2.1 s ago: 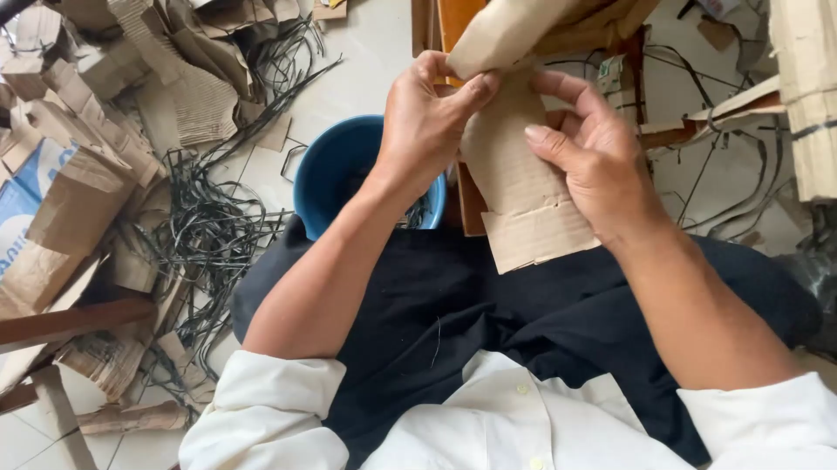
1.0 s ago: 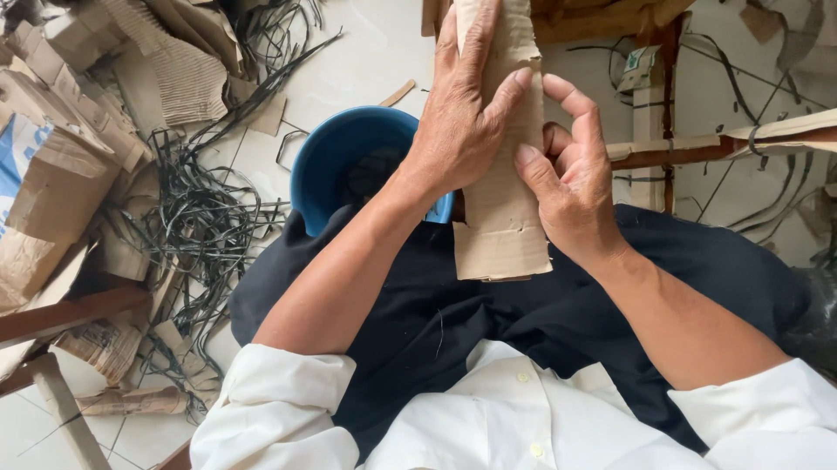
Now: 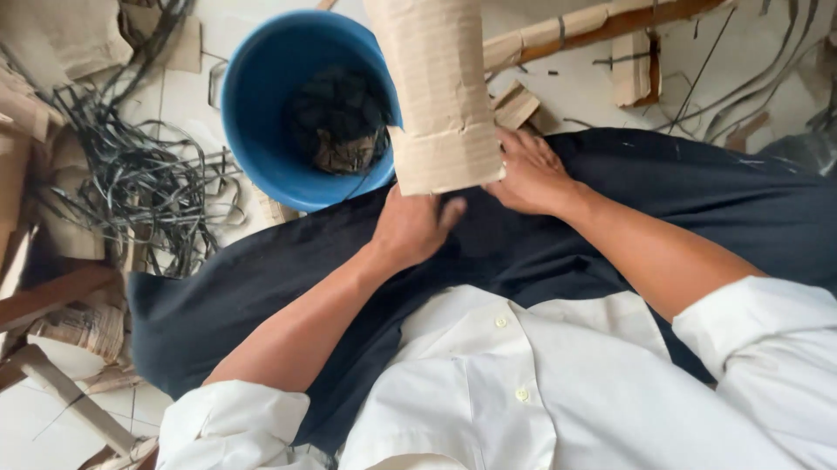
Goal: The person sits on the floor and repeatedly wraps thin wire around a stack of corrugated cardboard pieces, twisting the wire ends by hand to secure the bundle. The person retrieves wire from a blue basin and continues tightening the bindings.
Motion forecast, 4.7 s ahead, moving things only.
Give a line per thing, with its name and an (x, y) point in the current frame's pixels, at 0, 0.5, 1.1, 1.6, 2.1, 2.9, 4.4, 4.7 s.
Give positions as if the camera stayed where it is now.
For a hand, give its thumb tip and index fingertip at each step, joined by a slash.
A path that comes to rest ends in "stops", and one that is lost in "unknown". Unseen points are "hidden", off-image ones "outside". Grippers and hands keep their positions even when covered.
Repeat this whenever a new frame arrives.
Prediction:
tan folded cardboard sheet: hidden hidden hidden hidden hidden outside (314, 68) (308, 70)
left hand: (456, 204)/(445, 166) (481, 278)/(449, 289) (476, 277)/(454, 278) (475, 279)/(461, 271) (458, 279)/(454, 278) (464, 273)/(469, 262) (347, 103)/(377, 71) (259, 41)/(330, 27)
right hand: (481, 184)/(478, 146) (478, 216)/(487, 213) (609, 114)/(643, 95) (584, 111)/(594, 113) (636, 173)/(640, 140) (816, 96)/(826, 89) (525, 80)/(521, 19) (473, 37)/(491, 44)

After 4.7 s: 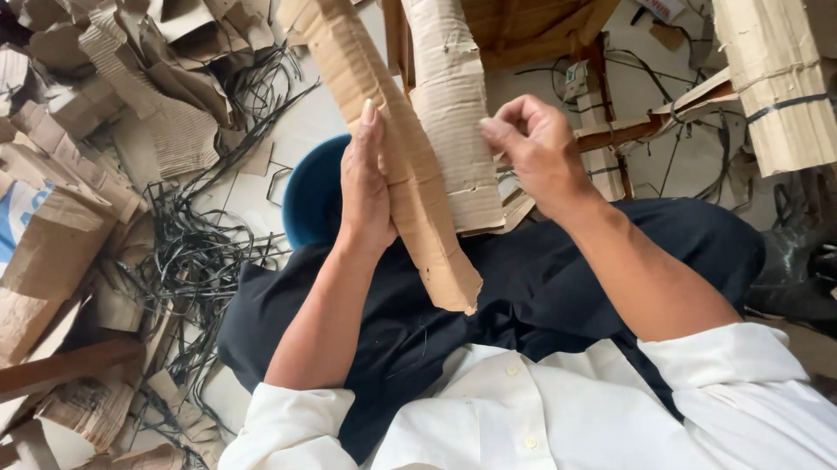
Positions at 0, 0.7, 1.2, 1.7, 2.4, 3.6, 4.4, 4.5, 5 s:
pale corrugated cardboard sheet: (451, 98) (456, 100) (568, 84) hidden hidden hidden hidden hidden hidden
tan folded cardboard sheet: (390, 131) (434, 116) (422, 126) (454, 123) (481, 107) (460, 137) (458, 172) (457, 172) (454, 156)
left hand: (368, 111)/(404, 110) (406, 91)/(431, 105) (386, 85)/(411, 88) (423, 66)/(426, 83) (445, 65)/(405, 49) (452, 121)/(457, 104) (404, 245)/(397, 245) (398, 243)/(398, 245) (349, 157)/(346, 167)
right hand: (486, 124)/(497, 129) (467, 149)/(479, 159) (591, 114)/(597, 125) (517, 135)/(505, 134) (502, 100)/(526, 58) (464, 135)/(456, 94) (471, 140)/(458, 125) (470, 140)/(455, 126) (471, 133)/(449, 107)

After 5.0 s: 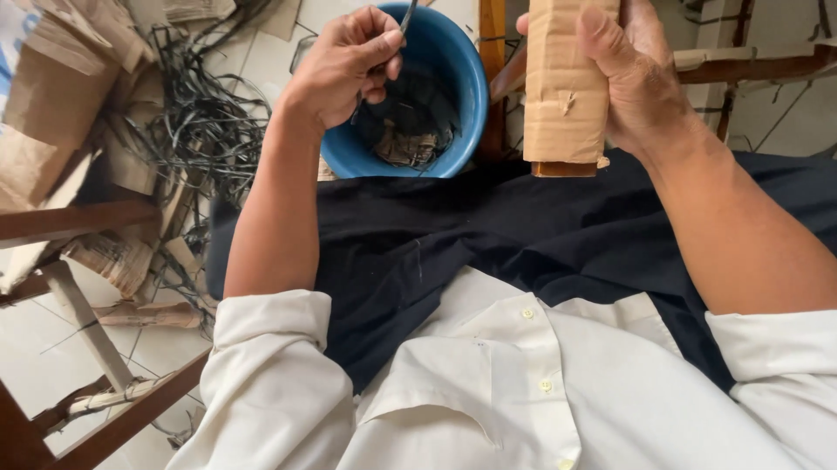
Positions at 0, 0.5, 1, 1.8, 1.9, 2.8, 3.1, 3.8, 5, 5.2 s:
tan folded cardboard sheet: (566, 63) (583, 31) stops
thin black binding strip: (407, 18) (560, 33) (619, 28) (552, 82) (553, 94) (574, 39) (577, 45) (610, 52) (597, 66) (589, 75)
left hand: (401, 35)/(394, 48) (539, 46)/(528, 56) (478, 45)/(451, 61) (540, 131)/(553, 139) (522, 127)/(520, 137) (587, 55)/(573, 20) (570, 48)/(559, 26) (581, 70)/(581, 77) (608, 77)/(596, 81) (602, 51)/(570, 91)
right hand: (594, 29)/outside (552, 51)/outside outside/(758, 42) (572, 124)/(543, 119) (578, 125)/(547, 118) (561, 83)/(543, 77) (562, 66)/(562, 76) (636, 70)/(612, 66) (601, 61)/(614, 68) (587, 64)/(606, 67)

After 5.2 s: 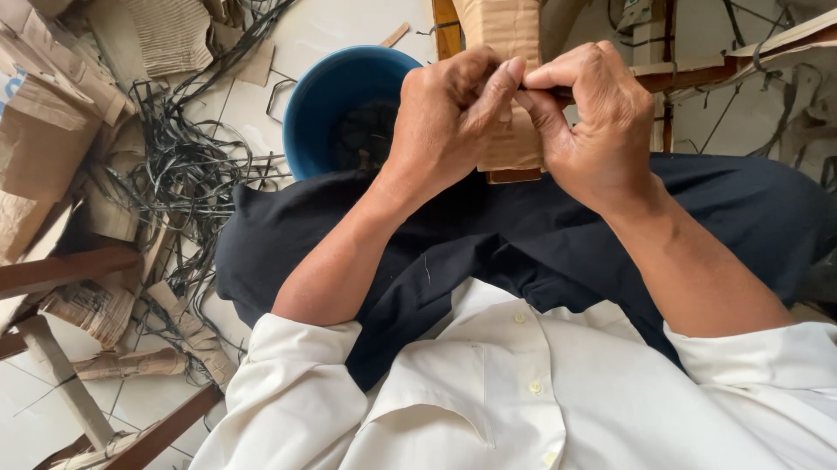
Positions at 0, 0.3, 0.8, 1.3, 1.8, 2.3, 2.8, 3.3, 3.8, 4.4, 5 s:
thin black binding strip: (519, 89) (506, 93) (512, 109) (524, 103) (512, 106) (500, 109) (518, 107) (508, 107) (523, 103) (489, 115) (467, 84)
left hand: (522, 67)/(505, 103) (508, 47)/(502, 89) (524, 118)/(500, 105) (477, 112)/(480, 121) (474, 112)/(459, 133) (451, 117)/(449, 143) (490, 115)/(500, 118) (506, 115)/(497, 120) (505, 113)/(502, 115) (494, 118)/(498, 117) (493, 93)/(469, 77)
right hand: (518, 81)/(534, 82) (524, 77)/(527, 89) (523, 84)/(532, 105) (556, 68)/(585, 97) (496, 107)/(494, 143) (546, 71)/(558, 105) (573, 67)/(571, 104) (535, 92)/(515, 101) (548, 57)/(537, 55) (508, 94)/(506, 92) (495, 95)/(504, 95)

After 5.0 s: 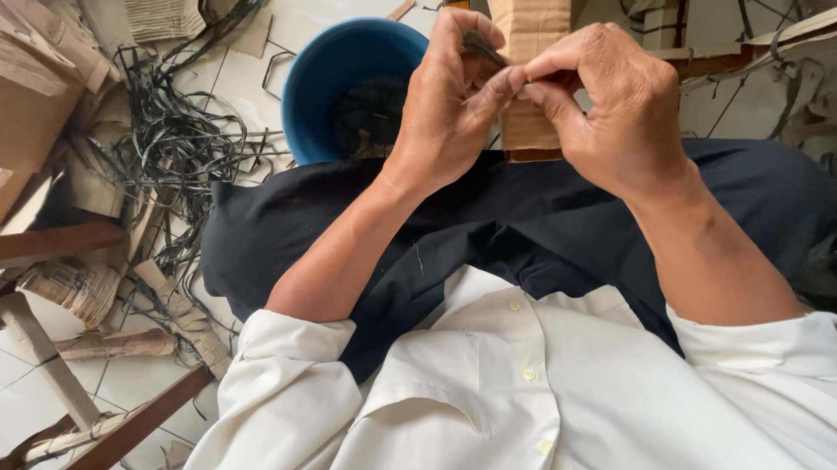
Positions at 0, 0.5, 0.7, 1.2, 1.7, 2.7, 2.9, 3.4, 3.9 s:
thin black binding strip: (494, 56) (517, 56) (516, 54) (522, 58) (528, 63) (531, 87) (532, 85) (567, 77) (584, 114)
left hand: (523, 67)/(498, 48) (513, 95)/(487, 38) (509, 94)/(492, 45) (515, 89)/(521, 84) (528, 87)/(516, 87) (501, 103)/(499, 108) (506, 103)/(495, 108) (365, 109)/(364, 118) (347, 126)/(349, 136)
right hand: (522, 70)/(533, 70) (534, 62)/(533, 64) (528, 65)/(537, 70) (543, 59)/(548, 83) (539, 63)/(544, 77) (570, 68)/(581, 80) (579, 64)/(584, 74) (631, 42)/(613, 76) (640, 63)/(633, 73)

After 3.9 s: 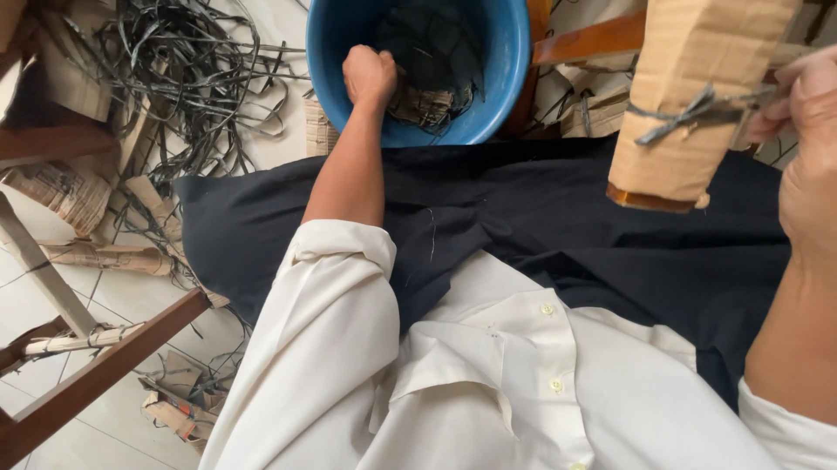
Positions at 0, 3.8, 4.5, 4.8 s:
left hand: (381, 56)/(381, 68) outside outside outside

